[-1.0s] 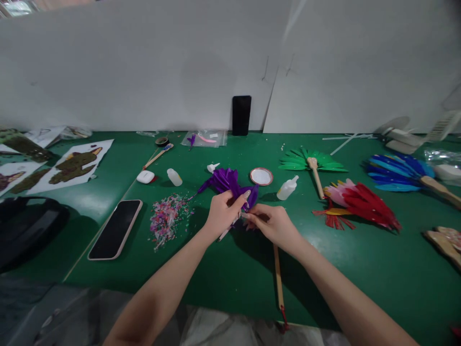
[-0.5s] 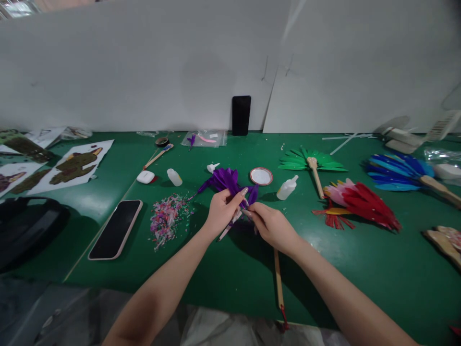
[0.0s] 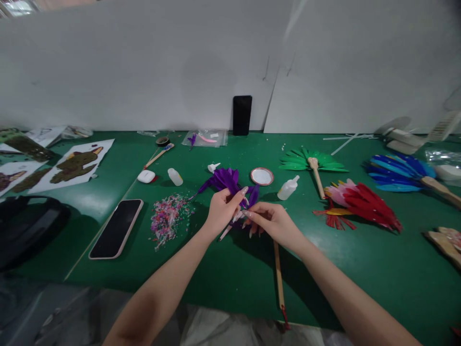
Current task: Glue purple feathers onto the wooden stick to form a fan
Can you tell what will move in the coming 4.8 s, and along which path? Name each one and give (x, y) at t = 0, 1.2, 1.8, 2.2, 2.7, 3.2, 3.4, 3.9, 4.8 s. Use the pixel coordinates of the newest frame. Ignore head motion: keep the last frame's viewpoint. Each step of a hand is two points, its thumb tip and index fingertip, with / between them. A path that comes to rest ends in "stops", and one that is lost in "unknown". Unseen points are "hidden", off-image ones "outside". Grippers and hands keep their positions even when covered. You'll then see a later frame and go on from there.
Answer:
left hand: (246, 190)/(244, 201) (250, 193)/(246, 203) (250, 193)/(246, 204) (249, 194)/(246, 204) (247, 192)/(244, 202) (248, 192)/(245, 202) (247, 191)/(244, 202) (254, 200)/(249, 200) (253, 201)/(248, 207)
right hand: (246, 213)/(246, 220) (247, 222)/(244, 224) (245, 223)/(242, 225) (246, 226)/(242, 225) (245, 223)/(240, 220) (245, 226)/(242, 222) (243, 227)/(238, 221) (245, 221)/(241, 222) (246, 227)/(238, 231)

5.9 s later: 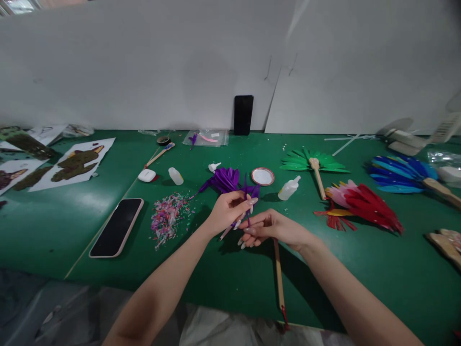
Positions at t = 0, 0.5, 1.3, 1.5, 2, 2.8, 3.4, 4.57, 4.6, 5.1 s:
single purple feather: (246, 192) (244, 192) (238, 190) (238, 189) (241, 189) (237, 189) (227, 182) (239, 186) stops
left hand: (254, 203)/(251, 206) (254, 200)/(250, 204) (250, 193)/(246, 199) (250, 193)/(246, 198) (250, 198)/(252, 190) (247, 194)/(244, 186) (239, 186)/(235, 179) (251, 195)/(248, 190) stops
right hand: (248, 233)/(237, 228) (250, 240)/(235, 226) (247, 215)/(253, 222) (248, 215)/(253, 222) (252, 215)/(257, 222) (254, 216)/(256, 226) (255, 207)/(251, 210) (251, 208)/(252, 215) (251, 207)/(252, 215) (250, 211)/(247, 217)

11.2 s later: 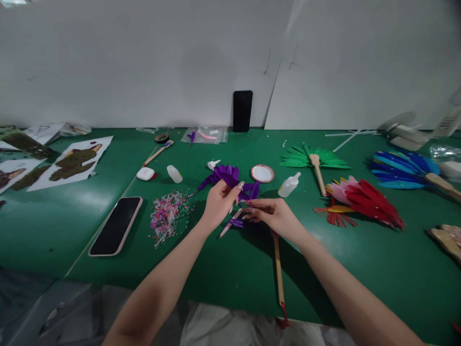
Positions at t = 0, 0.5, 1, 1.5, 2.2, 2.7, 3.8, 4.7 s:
right hand: (250, 210)/(243, 204) (248, 209)/(243, 207) (248, 211)/(242, 208) (248, 211)/(242, 213) (248, 216)/(243, 217) (251, 205)/(241, 215) (252, 209)/(251, 212) (257, 197)/(256, 197)

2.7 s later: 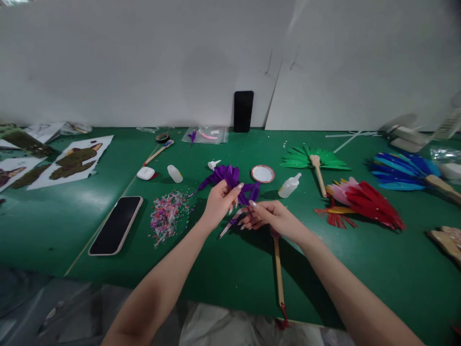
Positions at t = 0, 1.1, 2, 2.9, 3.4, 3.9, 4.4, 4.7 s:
left hand: (243, 186)/(240, 191) (244, 188)/(240, 192) (243, 186)/(239, 190) (235, 180)/(236, 181) (255, 192)/(253, 212) (257, 198)/(254, 208) (260, 197)/(257, 201) (252, 190)/(250, 205)
right hand: (252, 205)/(242, 216) (253, 209)/(252, 213) (258, 197)/(257, 198) (281, 181)/(270, 204) (284, 180)/(258, 199) (275, 187)/(241, 192) (278, 184)/(241, 189) (281, 183)/(241, 190)

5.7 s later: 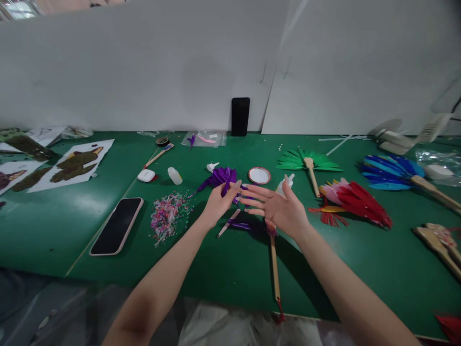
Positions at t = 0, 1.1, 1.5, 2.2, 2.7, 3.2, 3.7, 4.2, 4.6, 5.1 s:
single purple feather: (226, 185) (259, 207) (262, 215) (198, 189) (148, 203) (212, 249) outside outside outside outside
wooden fan stick with red tassel and purple feathers: (274, 259) (279, 265) (310, 296) (295, 312) (284, 313) outside outside hidden hidden hidden
left hand: (240, 184)/(240, 192) (264, 211)/(255, 212) (262, 218)/(258, 212) (195, 195)/(195, 196) (169, 204)/(168, 205) (219, 256)/(235, 245) outside outside outside outside
right hand: (282, 177)/(247, 187) (269, 251)/(274, 265) (300, 277)/(304, 293) (284, 284)/(289, 296) (270, 280)/(279, 277) (314, 320)/(301, 289) outside/(319, 343) unknown

